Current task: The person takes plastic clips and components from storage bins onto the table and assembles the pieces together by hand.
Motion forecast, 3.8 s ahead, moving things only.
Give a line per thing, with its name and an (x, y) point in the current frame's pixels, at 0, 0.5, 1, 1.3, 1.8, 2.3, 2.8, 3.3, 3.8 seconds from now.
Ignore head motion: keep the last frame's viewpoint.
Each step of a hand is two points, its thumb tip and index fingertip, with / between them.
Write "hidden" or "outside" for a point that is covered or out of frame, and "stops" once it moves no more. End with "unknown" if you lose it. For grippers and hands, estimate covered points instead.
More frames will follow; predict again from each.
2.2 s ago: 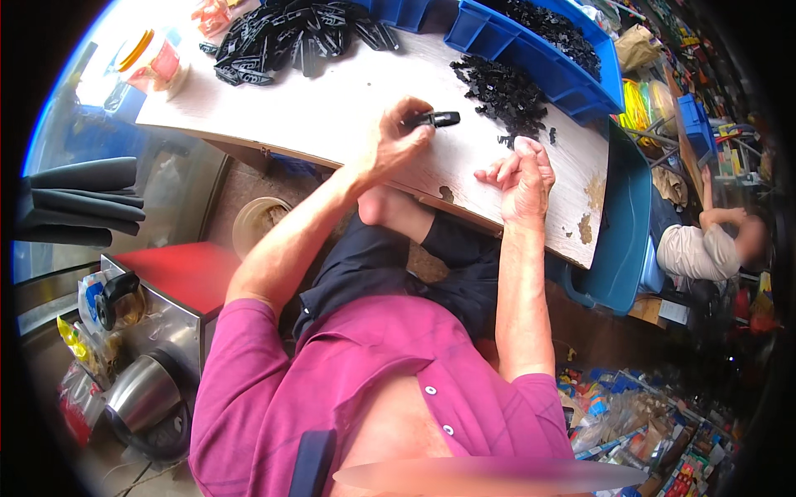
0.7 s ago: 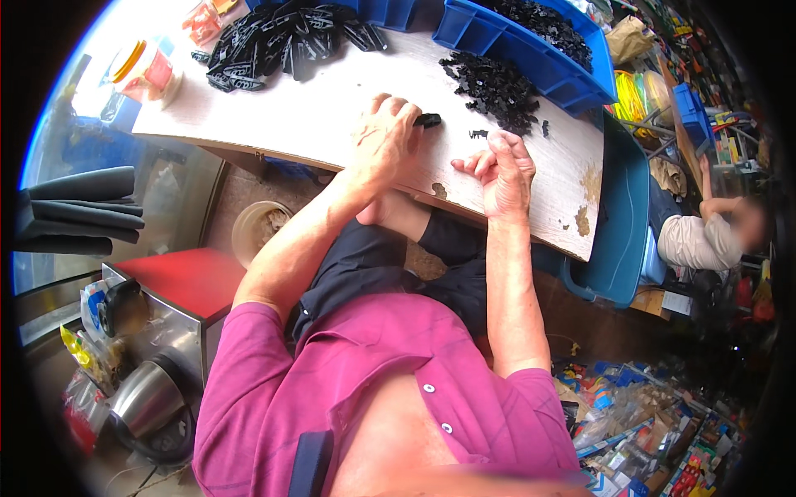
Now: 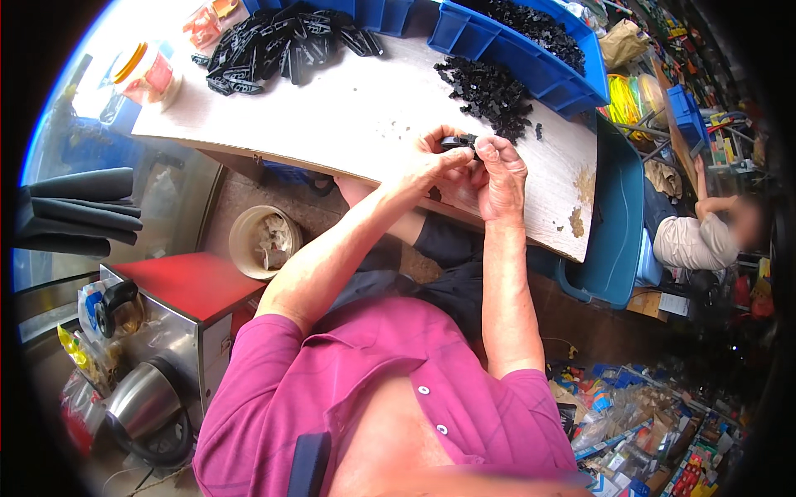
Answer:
black plastic clip: (458, 142) (464, 145) (480, 146) (575, 170) hidden hidden hidden hidden hidden
black plastic clip: hidden hidden hidden hidden (369, 43) (369, 43) (354, 51) (367, 63) (406, 99)
left hand: (472, 149)/(470, 139) (459, 137)/(459, 139) (446, 86)/(448, 71) (437, 82)/(439, 75) (470, 129)/(471, 134) (437, 94)/(430, 74) (371, 83)/(385, 53) (365, 70)/(364, 52) (409, 108)/(402, 99)
right hand: (482, 143)/(483, 142) (478, 139)/(469, 147) (502, 146)/(494, 163) (592, 175)/(572, 183) (497, 141)/(495, 137) (492, 145)/(490, 147) (497, 145)/(491, 148) (495, 145)/(490, 147) (499, 144)/(496, 145)

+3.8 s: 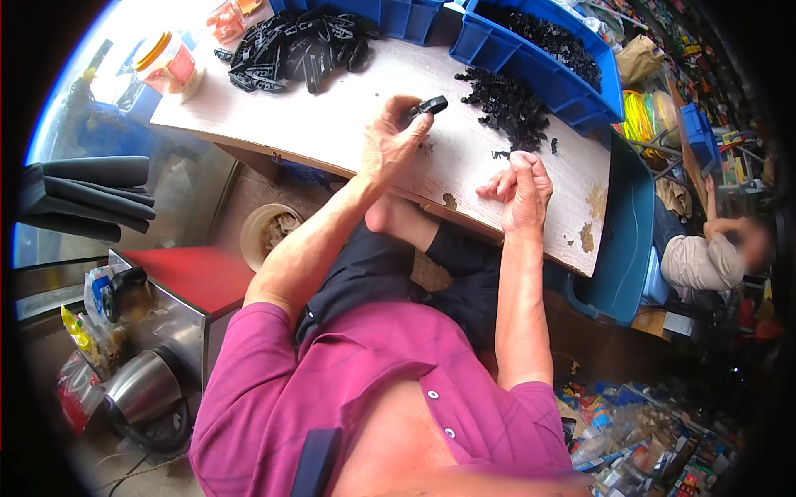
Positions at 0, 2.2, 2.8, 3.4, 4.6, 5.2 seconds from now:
black plastic clip: (428, 108) (494, 165) (497, 163) (601, 194) hidden hidden
left hand: (430, 117)/(423, 107) (492, 153)/(492, 154) (484, 132)/(479, 125) (461, 97)/(458, 98) (492, 147)/(492, 152) (368, 71)/(368, 51)
right hand: (516, 157)/(513, 158) (511, 158)/(509, 159) (515, 162)/(508, 177) (611, 202)/(596, 200) (503, 161)/(504, 153) (514, 164)/(514, 162)

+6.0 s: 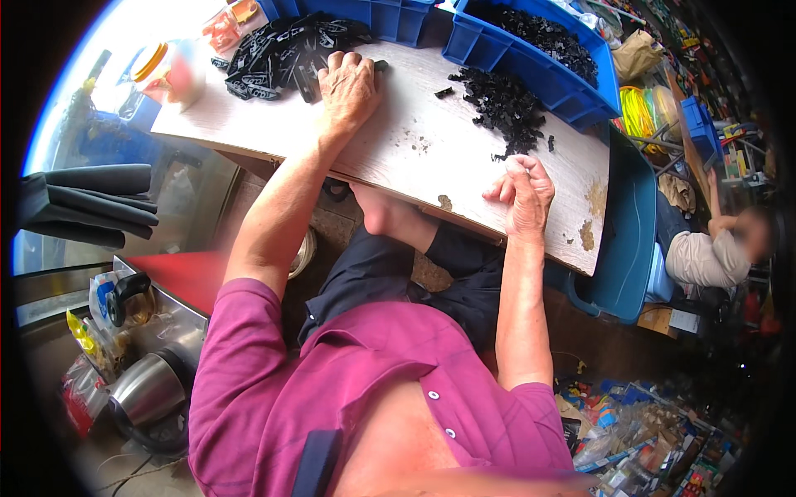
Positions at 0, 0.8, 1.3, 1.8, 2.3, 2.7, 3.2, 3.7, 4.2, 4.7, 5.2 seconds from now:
black plastic clip: (377, 66) (447, 133) (453, 144) (459, 155) (490, 167) (491, 163) (490, 163) (552, 177) (596, 191) hidden hidden
small black plastic insert: (444, 93) (444, 93) (444, 93) (444, 93) (444, 93) (444, 93) (444, 93) (444, 93) (455, 110) (467, 131) (482, 154)
left hand: (378, 75)/(372, 58) (452, 141)/(449, 126) (450, 152)/(453, 141) (444, 159)/(446, 142) (498, 174)/(497, 163) (501, 170)/(503, 163) (487, 153)/(487, 154) (493, 161)/(493, 160) (436, 99)/(436, 92) (457, 140)/(463, 129) (426, 132)/(422, 112)
right hand: (512, 162)/(510, 162) (519, 160)/(515, 157) (512, 165)/(512, 159) (505, 163)/(504, 160) (516, 167)/(515, 163) (512, 167)/(512, 163) (503, 156)/(503, 159) (508, 163)/(506, 177) (611, 198)/(594, 198) (502, 151)/(499, 149) (496, 153)/(496, 155)

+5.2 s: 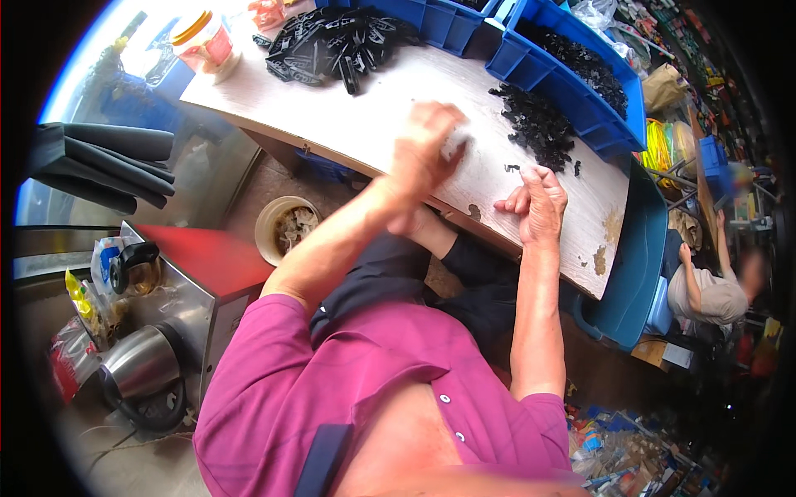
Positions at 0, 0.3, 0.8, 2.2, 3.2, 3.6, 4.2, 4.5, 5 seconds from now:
black plastic clip: (350, 80) (363, 85) (384, 96) (457, 148) (518, 180) (511, 176) (510, 175) (502, 174) (548, 180)
left hand: (463, 139)/(463, 120) (359, 83)/(357, 68) (385, 102)/(378, 81) (445, 144)/(451, 130) (517, 172)/(517, 170) (512, 161)/(510, 166) (509, 162)/(508, 165) (499, 160)/(499, 160) (499, 117)/(495, 98)
right hand: (527, 169)/(526, 171) (524, 168)/(525, 171) (525, 171)/(527, 171) (529, 172)/(525, 172) (530, 176)/(530, 174) (523, 171)/(524, 171) (520, 171)/(522, 169) (513, 164)/(504, 169) (562, 185)/(554, 200)

